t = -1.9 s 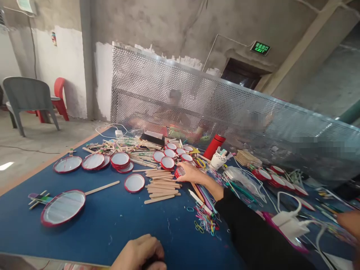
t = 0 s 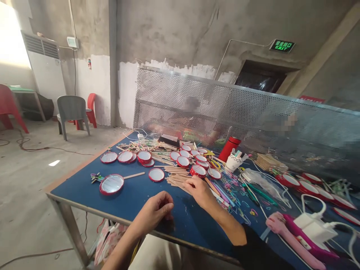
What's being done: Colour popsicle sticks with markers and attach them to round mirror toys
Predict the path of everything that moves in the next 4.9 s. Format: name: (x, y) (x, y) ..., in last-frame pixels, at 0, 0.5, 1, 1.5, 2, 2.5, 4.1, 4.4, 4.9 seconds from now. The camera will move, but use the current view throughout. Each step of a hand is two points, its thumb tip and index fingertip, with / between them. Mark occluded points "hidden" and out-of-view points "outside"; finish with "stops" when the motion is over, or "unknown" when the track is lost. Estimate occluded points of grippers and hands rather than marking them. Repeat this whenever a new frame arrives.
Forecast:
wooden popsicle stick: (181, 185) (176, 198) (178, 196) (171, 192) (175, 197) (175, 199) (181, 208) stops
light blue marker: (223, 194) (223, 194) (223, 194) (223, 194) (221, 192) (219, 189) (201, 223) stops
left hand: (178, 201)/(171, 206) (178, 202)/(174, 212) (178, 198)/(173, 208) (177, 195)/(173, 201) (180, 196)/(178, 206) (182, 197)/(179, 205) (181, 211)/(177, 224) stops
right hand: (184, 182)/(189, 192) (178, 188)/(178, 198) (219, 220)/(219, 235) (217, 224)/(219, 240) (226, 191)/(222, 195) (225, 194)/(222, 193) (198, 212)/(190, 216) stops

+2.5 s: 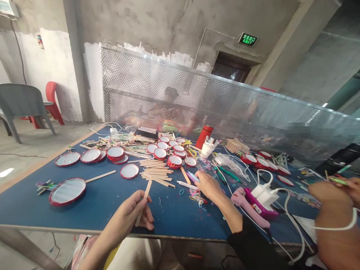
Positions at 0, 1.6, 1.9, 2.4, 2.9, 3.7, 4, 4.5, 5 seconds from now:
wooden popsicle stick: (145, 199) (152, 206) stops
light blue marker: (193, 178) (171, 218) stops
left hand: (150, 195)/(150, 203) (152, 210)/(147, 223) (151, 209)/(149, 223) (151, 209)/(150, 223) (151, 209)/(150, 224) (151, 209)/(150, 224) (152, 209)/(151, 223) (151, 209)/(149, 225) (151, 210)/(149, 225)
right hand: (198, 181)/(195, 181) (166, 208)/(160, 213) stops

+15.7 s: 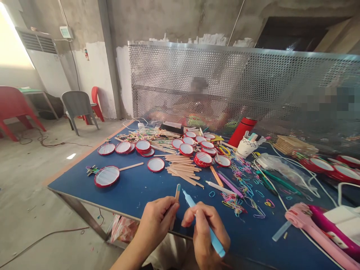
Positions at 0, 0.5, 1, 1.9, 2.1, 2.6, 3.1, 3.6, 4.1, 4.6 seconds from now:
light blue marker: hidden (199, 213) (231, 197) (209, 200) stops
white marker: (220, 188) (220, 188) (220, 188) (216, 182) (232, 171) (230, 191) (215, 200) stops
purple marker: (230, 184) (230, 184) (230, 184) (230, 184) (230, 184) (225, 181) (222, 178) (217, 205) (203, 220) (196, 223)
left hand: (177, 202)/(174, 218) (177, 196)/(175, 204) (178, 198)/(177, 208) (177, 202)/(171, 213) (176, 202)/(170, 212) (178, 201)/(174, 208) (178, 202)/(174, 211) (178, 205)/(174, 215) (177, 207)/(173, 221) (178, 207)/(174, 221)

